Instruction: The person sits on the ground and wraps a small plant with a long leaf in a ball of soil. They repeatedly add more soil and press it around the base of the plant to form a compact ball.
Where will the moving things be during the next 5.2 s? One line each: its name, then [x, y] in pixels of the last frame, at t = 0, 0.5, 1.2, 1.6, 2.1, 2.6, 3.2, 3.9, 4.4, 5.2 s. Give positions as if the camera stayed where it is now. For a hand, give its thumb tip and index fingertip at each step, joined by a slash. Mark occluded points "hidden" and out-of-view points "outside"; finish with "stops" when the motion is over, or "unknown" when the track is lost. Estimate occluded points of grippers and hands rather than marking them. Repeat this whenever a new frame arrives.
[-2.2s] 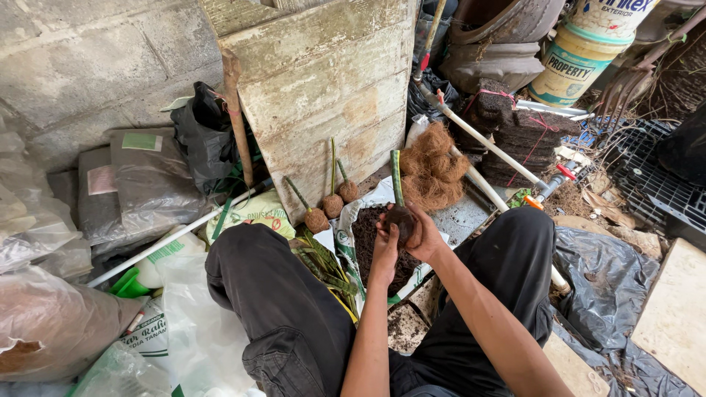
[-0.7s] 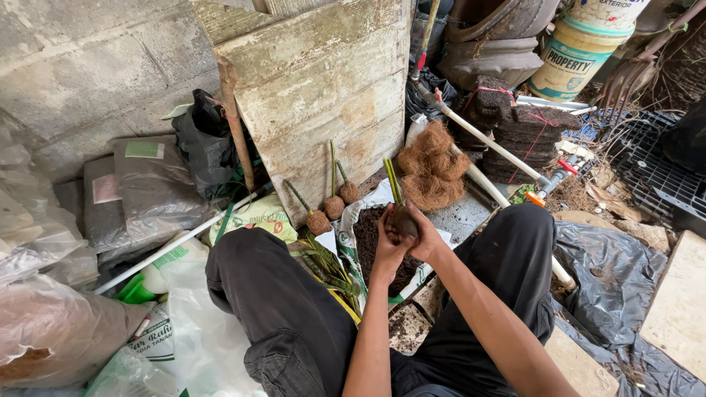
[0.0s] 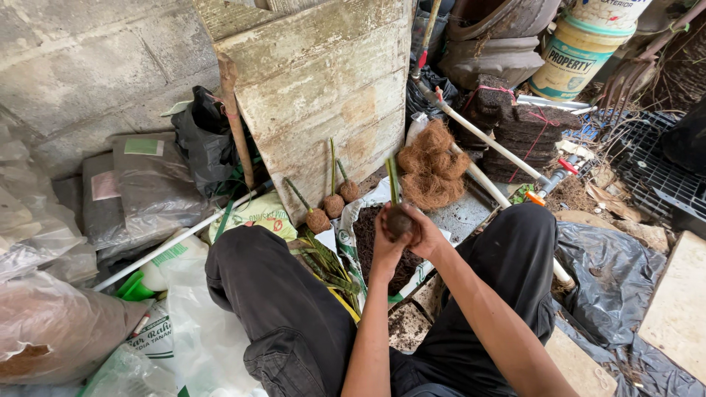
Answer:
snake plant cutting with dark soil ball: [397, 217] [402, 223] [403, 220] [386, 222] [360, 239] [352, 250] [353, 252] [353, 252] [352, 244] [368, 228]
left hand: [412, 236]/[389, 204] [423, 236]/[397, 211] [423, 230]/[400, 205] [398, 225]/[380, 218] [375, 234]/[362, 236] [366, 245]/[349, 248] [366, 249]/[350, 252] [365, 248]/[346, 252] [366, 240]/[340, 246] [384, 226]/[367, 222]
right hand: [405, 204]/[395, 204] [395, 207]/[391, 213] [397, 207]/[393, 211] [407, 195]/[387, 205] [390, 234]/[394, 234] [371, 240]/[377, 221] [366, 248]/[376, 250] [380, 221]/[374, 219] [378, 221]/[372, 216] [389, 209]/[385, 209]

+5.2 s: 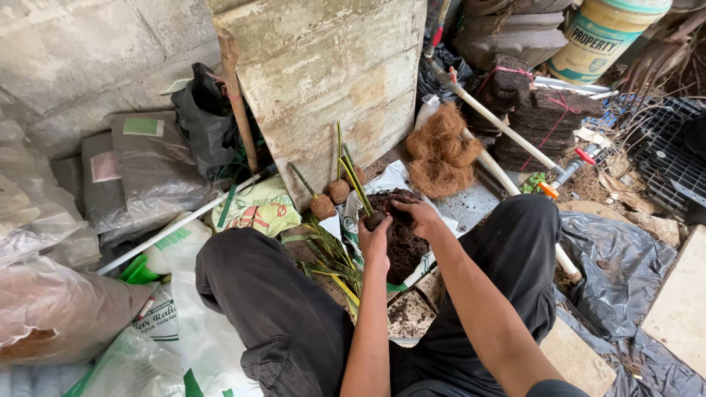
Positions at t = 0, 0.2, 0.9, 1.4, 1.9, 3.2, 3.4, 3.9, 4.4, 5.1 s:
snake plant cutting with dark soil ball: [373, 219] [373, 219] [372, 217] [377, 216] [393, 215] [406, 205] [405, 184] [397, 170] [393, 172] [399, 155]
left hand: [390, 219]/[373, 213] [392, 217]/[373, 212] [388, 217]/[375, 212] [392, 216]/[380, 209] [408, 226]/[385, 206] [386, 181]/[398, 182] [378, 176]/[396, 177] [367, 155]/[391, 160] [362, 159]/[389, 164] [375, 151]/[393, 154]
right hand: [395, 201]/[391, 200] [402, 197]/[395, 197] [404, 206]/[398, 194] [403, 203]/[395, 194] [422, 194]/[399, 196] [408, 185]/[398, 184] [395, 175]/[391, 178] [385, 159]/[383, 160] [383, 166]/[383, 165] [387, 149]/[384, 146]

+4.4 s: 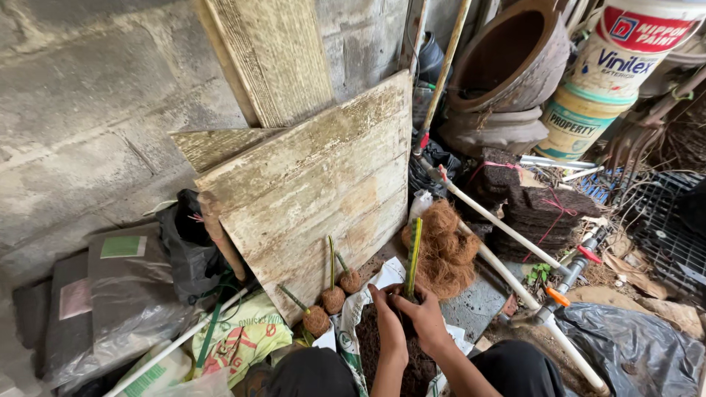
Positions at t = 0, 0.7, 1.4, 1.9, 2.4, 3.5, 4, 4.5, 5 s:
snake plant cutting with dark soil ball: [406, 302] [412, 286] [402, 296] [403, 278] [401, 296] [399, 287] [414, 287] [417, 293] [404, 290]
left hand: [371, 290]/[399, 287] [385, 283]/[404, 280] [375, 289]/[393, 283] [374, 273]/[397, 276] [375, 285]/[395, 281] [366, 279]/[384, 275] [394, 278]/[386, 275] [373, 293]/[392, 284] [368, 289]/[388, 280]
right hand: [395, 299]/[394, 293] [399, 283]/[394, 276] [392, 294]/[388, 285] [390, 274]/[385, 271] [386, 312]/[391, 278] [384, 290]/[383, 285] [421, 292]/[411, 274] [406, 304]/[406, 284] [411, 296]/[404, 275]

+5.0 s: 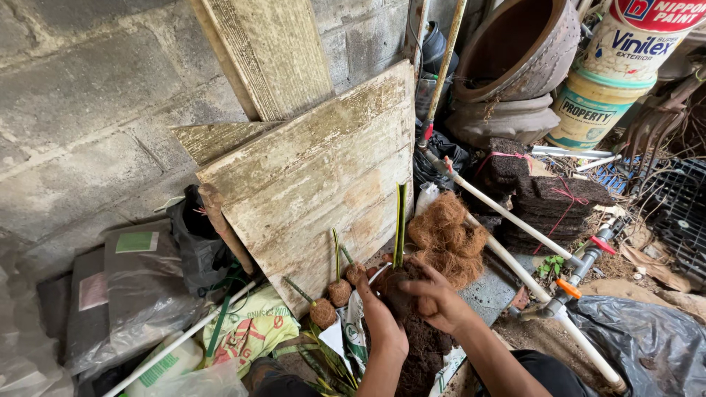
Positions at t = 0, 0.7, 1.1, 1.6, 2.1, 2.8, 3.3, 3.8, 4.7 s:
snake plant cutting with dark soil ball: [398, 281] [409, 285] [412, 277] [392, 277] [398, 282] [403, 284] [402, 279] [403, 281] [414, 277]
left hand: [362, 281]/[383, 271] [373, 278]/[394, 271] [382, 267]/[375, 270] [402, 274]/[391, 268] [398, 273]/[392, 268] [417, 275]/[385, 269] [411, 275]/[400, 270] [406, 273]/[402, 279] [411, 268]/[386, 264]
right hand: [404, 287]/[400, 266] [408, 272]/[402, 270] [417, 261]/[401, 261] [412, 263]/[393, 259] [418, 266]/[391, 258] [418, 265]/[390, 263] [411, 265]/[403, 265] [414, 268]/[399, 271] [427, 264]/[395, 261]

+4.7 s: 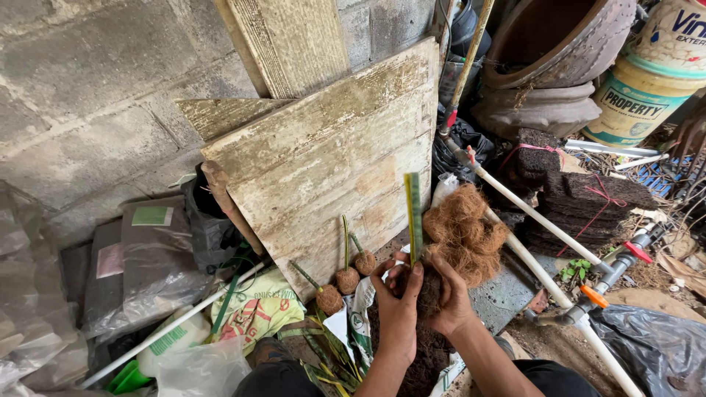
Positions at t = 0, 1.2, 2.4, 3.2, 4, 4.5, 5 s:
snake plant cutting with dark soil ball: [420, 277] [406, 283] [414, 277] [416, 282] [422, 272] [428, 280] [429, 275]
left hand: [417, 268]/[393, 261] [413, 278]/[396, 272] [391, 267]/[380, 273] [393, 269]/[383, 274] [421, 274]/[399, 263] [417, 275]/[404, 262] [447, 290]/[429, 262]
right hand: [436, 264]/[402, 259] [416, 261]/[388, 253] [421, 272]/[400, 257] [409, 274]/[399, 262] [433, 264]/[408, 256] [427, 266]/[411, 258] [432, 259]/[420, 261]

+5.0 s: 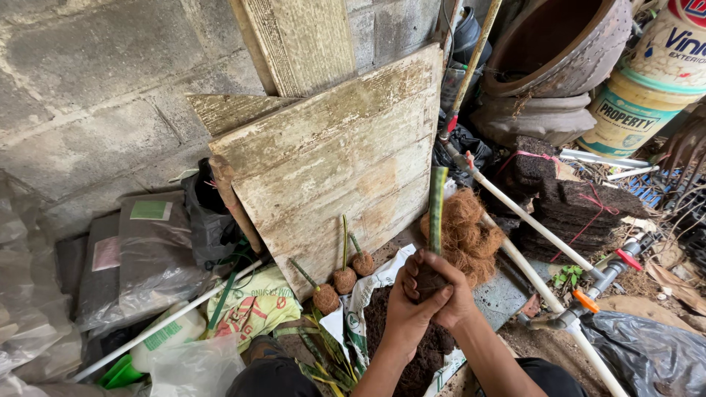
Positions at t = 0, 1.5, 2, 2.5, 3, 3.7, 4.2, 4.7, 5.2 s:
snake plant cutting with dark soil ball: [431, 273] [436, 271] [435, 266] [422, 272] [425, 271] [427, 273] [418, 261] [409, 266] [408, 268]
left hand: [449, 288]/[431, 261] [446, 288]/[427, 257] [436, 275]/[420, 258] [447, 284]/[419, 256] [444, 284]/[436, 262] [447, 290]/[425, 256] [399, 263]/[403, 249] [396, 255]/[398, 249] [386, 259]/[390, 244]
right hand: [435, 258]/[422, 259] [433, 258]/[426, 259] [449, 255]/[424, 240] [434, 269]/[416, 259] [442, 275]/[412, 252] [427, 260]/[415, 256] [418, 262]/[409, 232] [424, 255]/[404, 248] [419, 255]/[400, 248]

